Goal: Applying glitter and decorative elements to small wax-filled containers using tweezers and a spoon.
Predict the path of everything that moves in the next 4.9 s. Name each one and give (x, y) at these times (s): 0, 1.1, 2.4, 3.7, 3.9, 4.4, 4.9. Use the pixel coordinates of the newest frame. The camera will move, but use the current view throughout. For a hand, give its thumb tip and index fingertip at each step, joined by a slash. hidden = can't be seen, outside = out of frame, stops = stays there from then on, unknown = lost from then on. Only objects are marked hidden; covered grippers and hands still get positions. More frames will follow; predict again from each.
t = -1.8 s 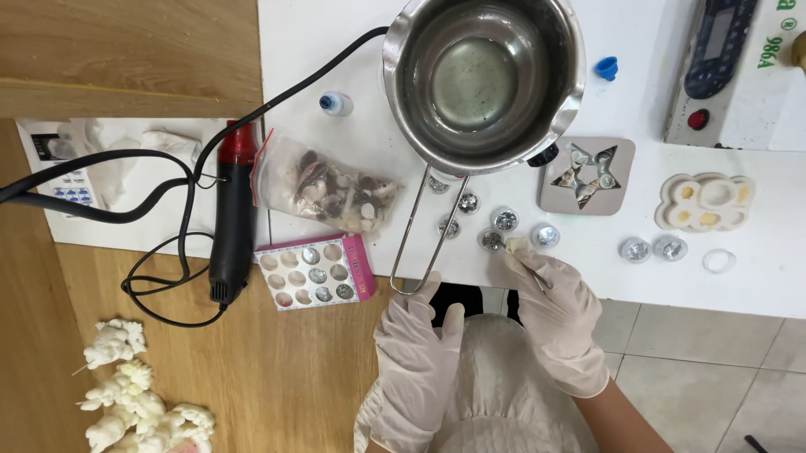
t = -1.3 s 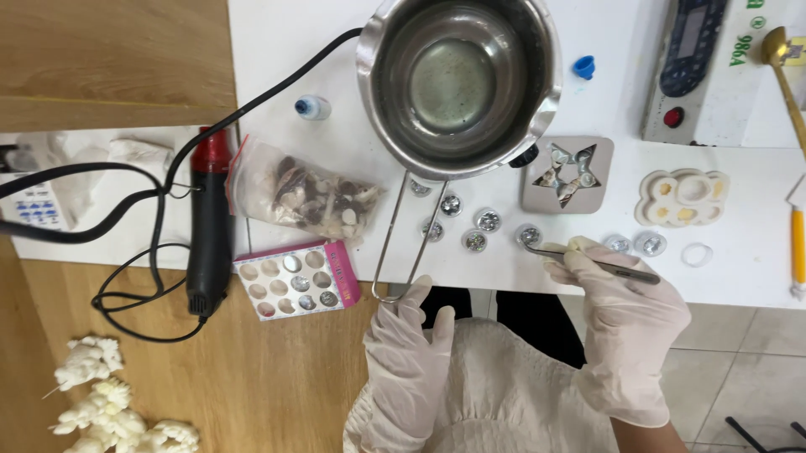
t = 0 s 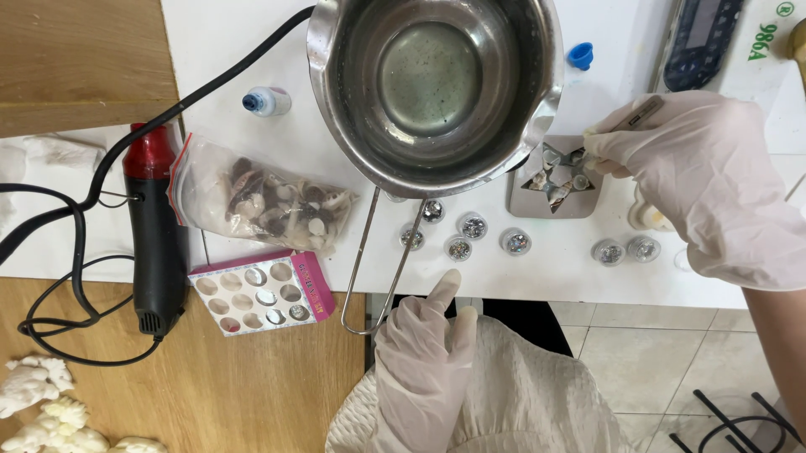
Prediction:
metal tweezers: (623, 126) (671, 123) (600, 235) (600, 231) (607, 231) (595, 221) (601, 202)
left hand: (470, 316)/(446, 276) (469, 316)/(446, 274) (491, 307)/(485, 253) (560, 259)/(540, 197) (562, 258)/(540, 197) (571, 315)/(548, 253) (567, 353)/(543, 321)
right hand: (617, 173)/(604, 148) (641, 132)/(638, 126) (588, 228)/(594, 207) (586, 232)/(591, 202) (593, 232)/(592, 206) (578, 225)/(581, 199) (574, 200)/(586, 193)

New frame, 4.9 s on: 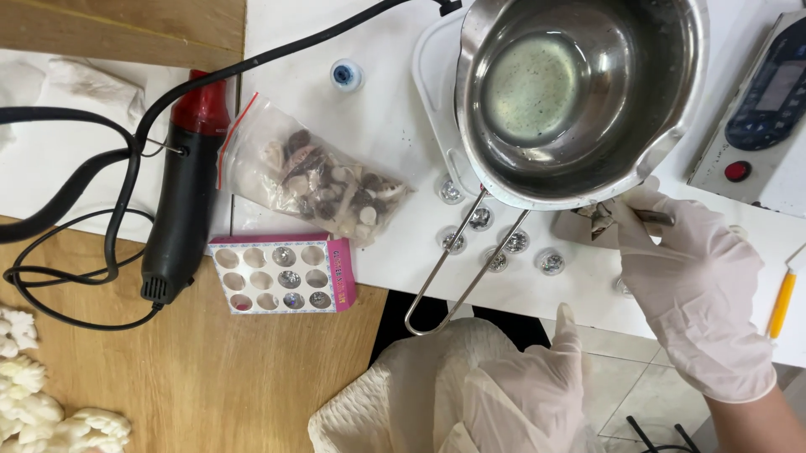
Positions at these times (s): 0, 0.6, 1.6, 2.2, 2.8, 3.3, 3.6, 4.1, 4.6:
metal tweezers: (645, 216) (703, 251) (686, 273) (690, 362) (743, 339) hidden hidden hidden hidden
small jar of dark silver glitter: (496, 260) (496, 260) (496, 260) (496, 260) (510, 263) (503, 272) (501, 275) (509, 278) (504, 270)
clear round jar lid: (684, 290) (684, 290) (684, 290) (684, 290) (708, 309) (513, 261) hidden hidden hidden
left hand: (560, 364)/(537, 330) (531, 367)/(506, 306) (487, 325)/(447, 279) (492, 280)/(467, 255) (507, 272)/(489, 251) (488, 273)/(476, 246) (487, 277)/(481, 253) (486, 285)/(491, 258) (484, 275)/(485, 250)
right hand: (619, 211)/(628, 207) (665, 244)/(668, 230) (663, 267)/(686, 248) (659, 337)/(672, 311) (704, 322)/(731, 319) (510, 299)/(534, 281) (499, 285)/(515, 268) (492, 289)/(525, 268) (490, 274)/(510, 267)

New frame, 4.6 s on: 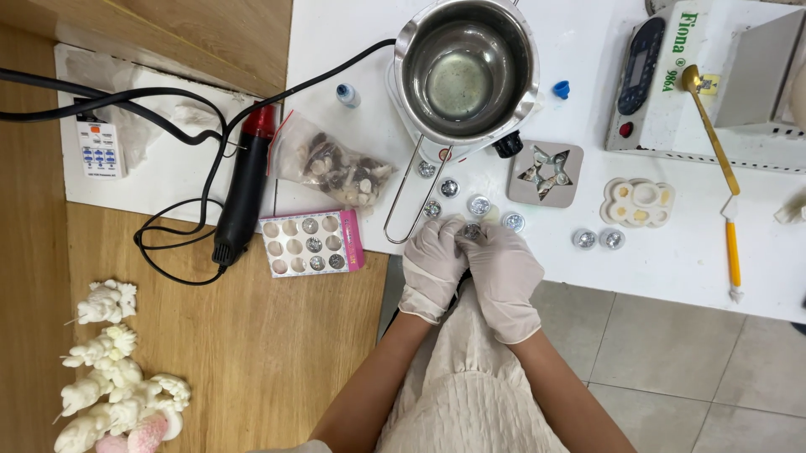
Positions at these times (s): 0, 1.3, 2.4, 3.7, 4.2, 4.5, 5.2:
small jar of dark silver glitter: (472, 233) (473, 232) (474, 232) (471, 235) (482, 236) (514, 246) (521, 311)
left hand: (462, 245)/(458, 220) (456, 237)/(458, 219) (454, 233)/(458, 219) (460, 237)/(464, 220) (473, 262)/(464, 218) (479, 262)/(474, 242) (512, 267)/(559, 282)
right hand: (461, 235)/(479, 233) (462, 235)/(484, 240) (460, 232)/(489, 237) (474, 237)/(486, 230) (473, 236)/(492, 237) (500, 250)/(528, 236) (510, 326)/(550, 319)

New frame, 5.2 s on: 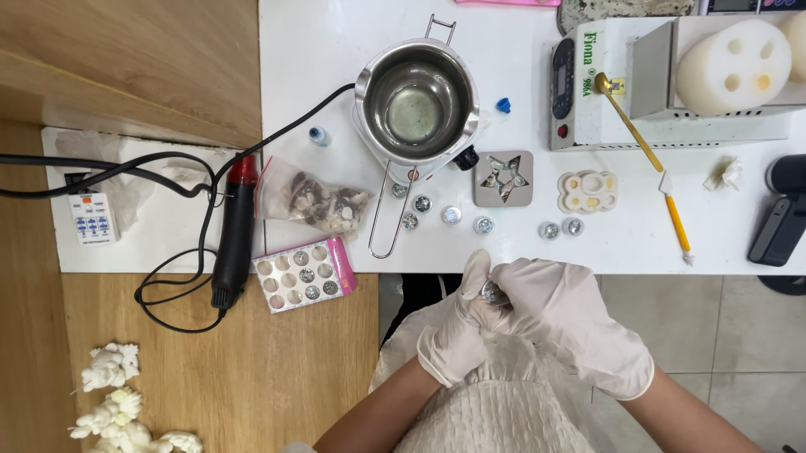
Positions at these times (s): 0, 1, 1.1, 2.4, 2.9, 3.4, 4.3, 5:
metal tweezers: hidden hidden hidden hidden hidden hidden (689, 318) (681, 336)
small jar of dark silver glitter: (491, 293) (780, 253) outside (701, 233) (691, 212) (675, 208) stops
small jar of bright silver glitter: (572, 226) (572, 226) (572, 226) (572, 226) (572, 226) (567, 230) (638, 278) (634, 294)
left hand: (481, 258)/(524, 265) (664, 225)/(688, 285) (698, 217)/(727, 271) (572, 269)/(555, 272) (468, 283)/(449, 264) (511, 271)/(509, 256) (659, 285)/(663, 237) (628, 283)/(641, 265)
right hand: (481, 307)/(515, 294) (702, 266)/(734, 238) (716, 273)/(752, 234) (659, 236)/(678, 229) (667, 221)/(693, 209) (563, 243)/(580, 223) (610, 311)/(645, 266) (610, 340)/(634, 282)

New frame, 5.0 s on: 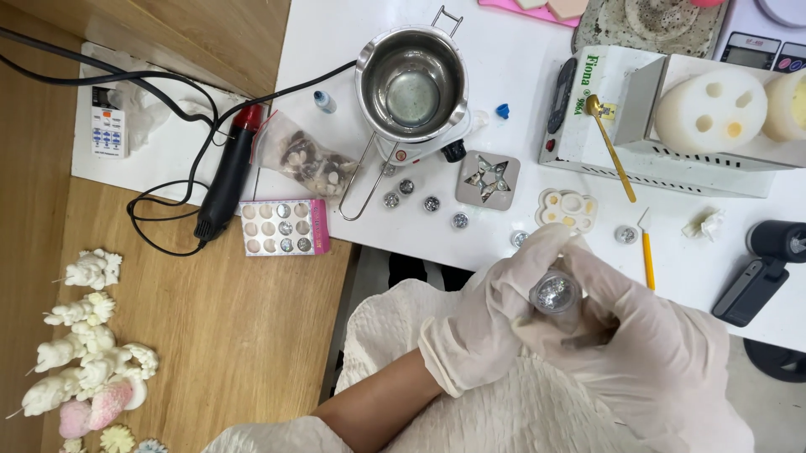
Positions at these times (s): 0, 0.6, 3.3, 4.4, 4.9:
metal tweezers: (587, 338) (556, 326) (659, 334) (651, 317) (644, 320)
small jar of bright silver glitter: (554, 293) (519, 264) (475, 284) (468, 268) (467, 269)
left hand: (545, 280)/(565, 267) (520, 248)/(538, 245) (500, 197)/(548, 274) (508, 180)/(536, 269) (509, 178)/(532, 267)
right hand: (524, 331)/(559, 284) (534, 307)/(542, 246) (614, 325)/(609, 258) (584, 270)/(600, 237) (577, 294)/(582, 248)

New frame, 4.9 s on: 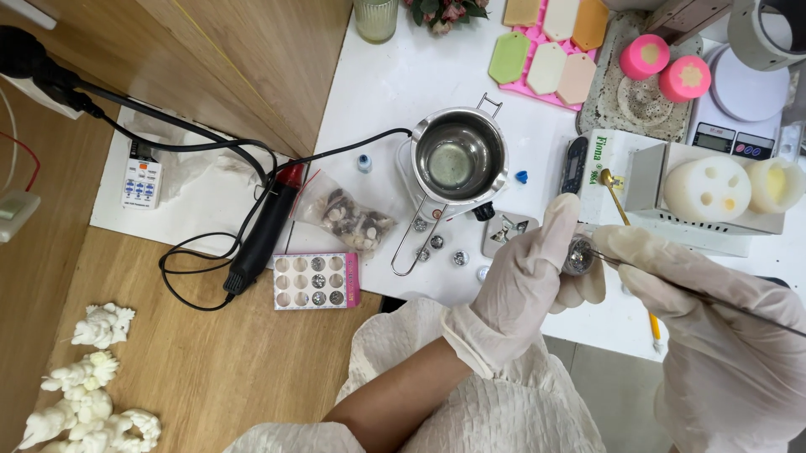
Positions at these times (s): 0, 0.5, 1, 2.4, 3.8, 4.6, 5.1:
metal tweezers: (705, 297) (705, 288) (701, 288) (678, 296) hidden (691, 284) (688, 280)
right hand: (649, 282)/(643, 249) (646, 264)/(656, 238) (629, 269)/(644, 245) (659, 280)/(648, 255) unknown

